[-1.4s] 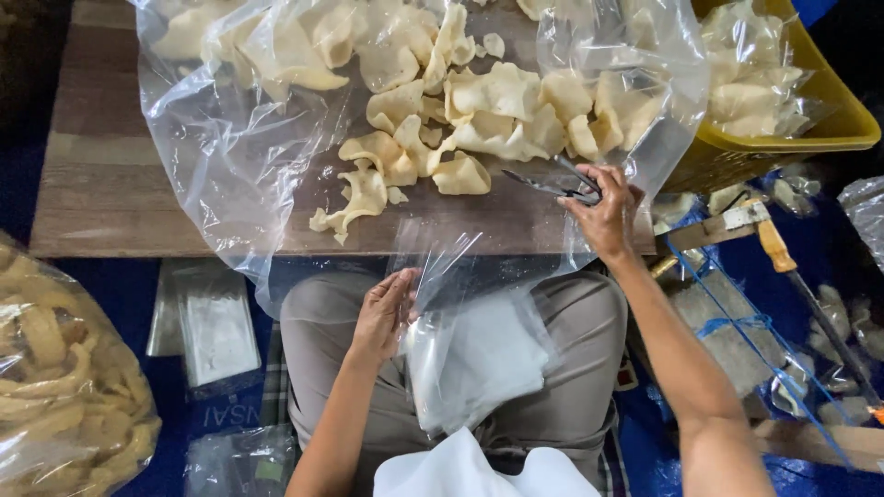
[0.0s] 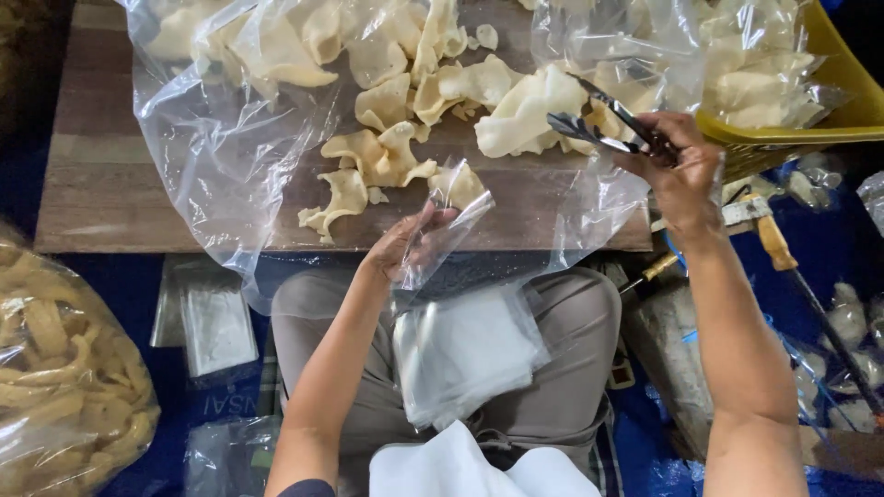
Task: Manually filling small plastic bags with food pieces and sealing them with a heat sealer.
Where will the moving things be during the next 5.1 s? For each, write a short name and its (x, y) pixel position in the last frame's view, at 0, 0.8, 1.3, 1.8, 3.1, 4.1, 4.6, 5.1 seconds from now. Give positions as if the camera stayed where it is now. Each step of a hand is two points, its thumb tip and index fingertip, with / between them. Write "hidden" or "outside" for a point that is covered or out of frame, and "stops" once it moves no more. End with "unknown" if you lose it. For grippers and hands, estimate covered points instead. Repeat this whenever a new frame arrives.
metal tongs with black grips: (615, 124) (604, 231) (604, 241) (596, 207) (504, 201) stops
small clear plastic bag: (445, 237) (485, 290) (492, 299) (467, 296) (589, 298) (774, 360) (766, 350) (769, 351)
pale white cracker: (525, 113) (505, 262) (502, 283) (467, 293) (611, 295) (850, 367) (822, 357) (828, 356)
left hand: (428, 203)/(451, 215) (450, 271)/(458, 271) (471, 274)/(473, 270) (466, 261)/(467, 244) (556, 240)/(559, 250) (774, 310)/(774, 306) (771, 289)/(741, 279) (780, 286)/(748, 276)
right hand: (608, 160)/(633, 124) (629, 255)/(637, 207) (636, 253)/(633, 226) (590, 222)/(589, 195) (655, 282)/(641, 289) (815, 393)/(824, 394) (827, 384)/(829, 388) (833, 385)/(833, 387)

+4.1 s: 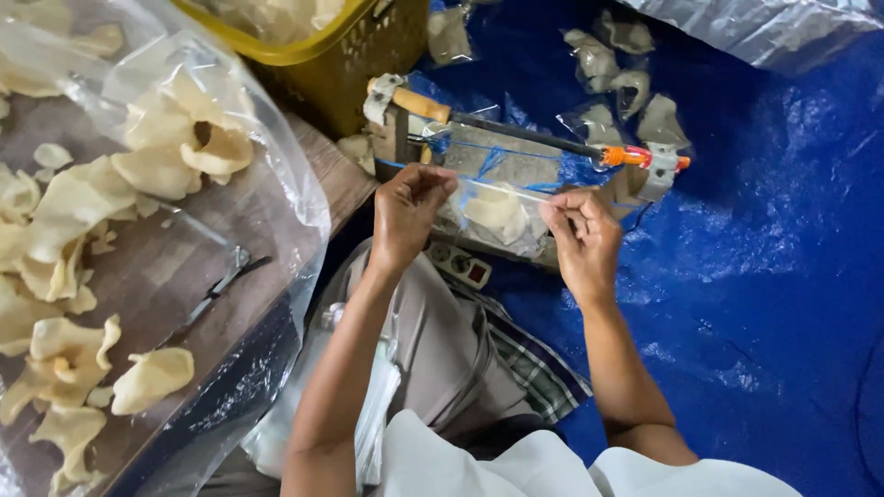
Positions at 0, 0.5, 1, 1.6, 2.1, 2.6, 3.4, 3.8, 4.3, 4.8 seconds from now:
small clear plastic bag: (495, 214) (509, 188) (512, 186) (512, 200) (500, 266) (487, 245) hidden hidden hidden hidden
pale white cracker: (496, 211) (508, 191) (510, 188) (511, 202) (498, 273) (489, 249) hidden hidden hidden hidden
small clear plastic bag: hidden hidden hidden hidden hidden hidden hidden (340, 328) (308, 358) (322, 396)
left hand: (453, 180)/(454, 174) (468, 137)/(443, 150) (468, 130)/(444, 144) (462, 145)/(442, 160) (498, 237)/(497, 235) (469, 262)/(456, 210) (284, 289)/(256, 248) (179, 362)/(184, 335) (247, 375)/(232, 351) (318, 370)/(315, 369)
right hand: (543, 206)/(549, 202) (567, 169)/(571, 171) (572, 164)/(575, 164) (570, 182)/(572, 184) (525, 233)/(531, 237) (553, 198)/(548, 210) unknown

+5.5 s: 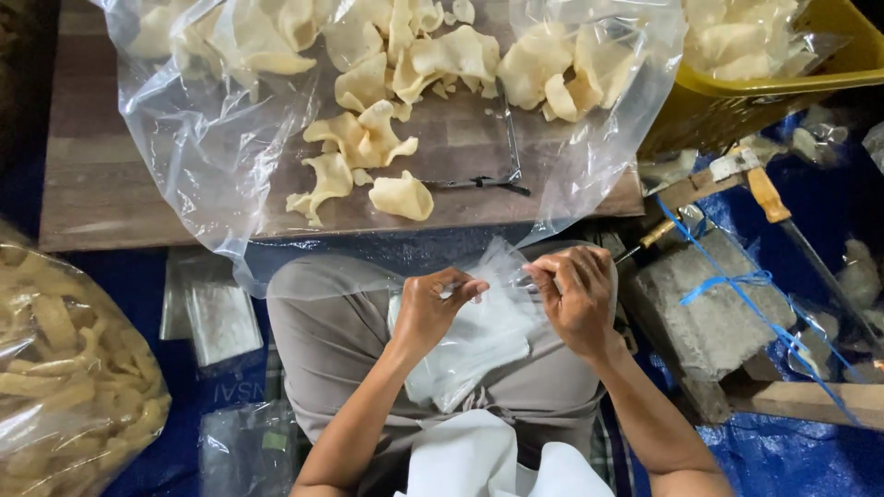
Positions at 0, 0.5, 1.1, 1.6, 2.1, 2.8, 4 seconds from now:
metal tongs with black grips: (500, 173) (500, 173) (502, 171) (528, 134) (499, 65) (521, 140) (572, 200)
small clear plastic bag: (500, 276) (477, 255) (436, 254) (396, 265) (408, 256) (410, 241) (459, 260)
large wavy cream cracker: (453, 58) (453, 58) (453, 58) (453, 58) (453, 50) (456, 116) (478, 201)
left hand: (483, 288)/(481, 291) (456, 273)/(455, 275) (397, 248)/(404, 242) (369, 236)/(377, 231) (374, 241)/(389, 240) (391, 211)/(398, 216) (437, 234)/(424, 223)
right hand: (524, 261)/(536, 267) (498, 235)/(508, 241) (470, 190)/(497, 164) (520, 153)/(536, 110) (510, 80)/(509, 55) (531, 159)/(533, 135) (568, 228)/(584, 180)

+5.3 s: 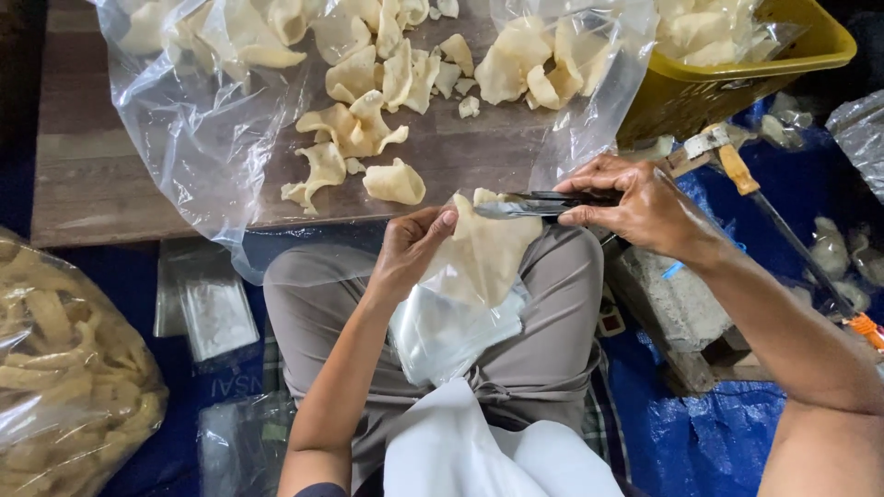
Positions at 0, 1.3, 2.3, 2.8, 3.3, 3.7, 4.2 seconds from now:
metal tongs with black grips: (546, 204) (531, 228) (482, 148) (459, 133) stops
small clear plastic bag: (477, 262) (475, 263) (443, 239) (457, 217) (517, 251) (572, 272) (629, 285)
large wavy cream cracker: (483, 248) (476, 249) (439, 228) (454, 205) (519, 246) (578, 271) (638, 291)
left hand: (455, 213)/(463, 225) (455, 225)/(462, 222) (373, 199)/(378, 201) (395, 172)/(402, 175) (490, 203)/(487, 188) (543, 204)/(561, 215) (609, 211)/(615, 216)
right hand: (559, 224)/(559, 195) (569, 234)/(562, 211) (475, 172)/(501, 136) (474, 158)/(471, 152) (574, 199)/(569, 204) (634, 234)/(627, 239) (702, 265)/(706, 270)

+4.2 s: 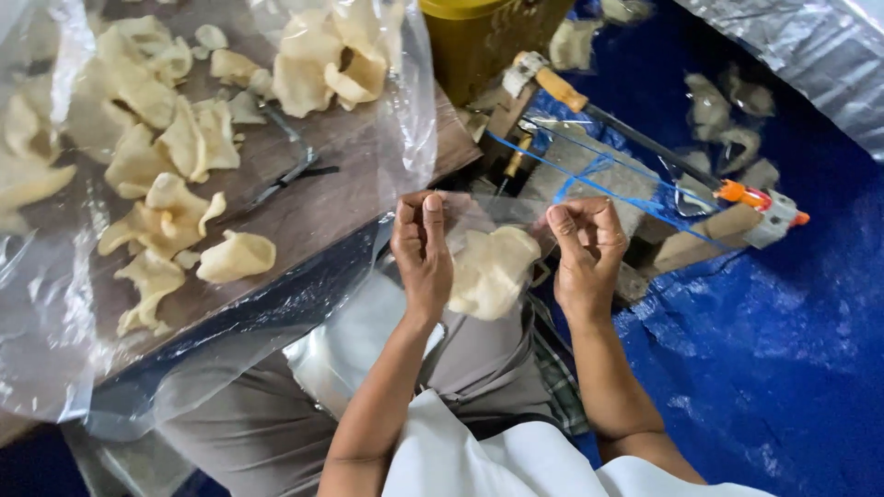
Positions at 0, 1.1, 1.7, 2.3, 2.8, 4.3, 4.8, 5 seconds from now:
small clear plastic bag: (493, 258) (625, 206) (634, 196) (630, 200) (628, 245) hidden hidden hidden
large wavy cream cracker: (490, 271) (617, 216) (625, 200) (623, 203) (623, 252) hidden hidden hidden
left hand: (436, 199)/(448, 198) (608, 136)/(579, 141) (614, 124)/(585, 129) (610, 127)/(582, 134) (648, 213)/(647, 209) (392, 226)/(371, 183) (298, 250)/(293, 226) (296, 276)/(295, 253)
right hand: (552, 205)/(559, 207) (686, 196)/(693, 206) (701, 187)/(703, 190) (700, 189)/(702, 192) (667, 227)/(672, 218) unknown

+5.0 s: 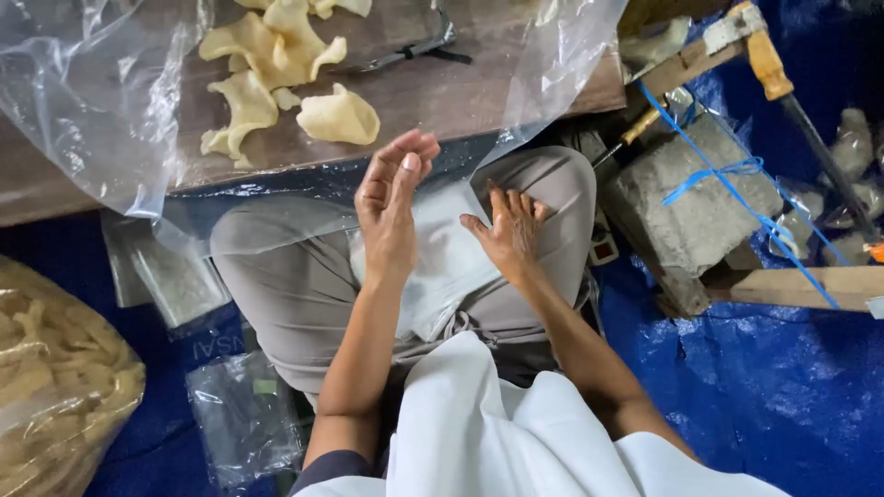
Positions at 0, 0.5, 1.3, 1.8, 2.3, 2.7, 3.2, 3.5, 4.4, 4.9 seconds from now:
metal tongs with black grips: (431, 44) (431, 44) (431, 44) (431, 44) (431, 44) (444, 17) outside outside (474, 46) (526, 48)
small clear plastic bag: hidden (472, 210) (511, 221) (501, 194) (448, 148) (366, 116) (309, 152) (311, 151) (348, 138) (393, 145)
small curled cream cracker: (338, 117) (338, 117) (338, 117) (338, 117) (338, 117) (338, 117) (338, 117) (338, 117) (373, 19) (421, 78)
left hand: (413, 153)/(417, 130) (437, 165)/(440, 147) (510, 196)/(506, 200) (481, 179)/(466, 188) (427, 165)/(427, 172) (315, 120)/(322, 110) (282, 132)/(296, 125) (287, 132)/(302, 123) (303, 119)/(311, 121) (350, 117)/(353, 146)
right hand: (463, 216)/(488, 190) (489, 204)/(491, 204) (523, 193)/(529, 196) (516, 163)/(522, 165) (471, 120)/(469, 123) (404, 43)/outside outside outside (471, 62)/(468, 10) (564, 60)/(532, 6)

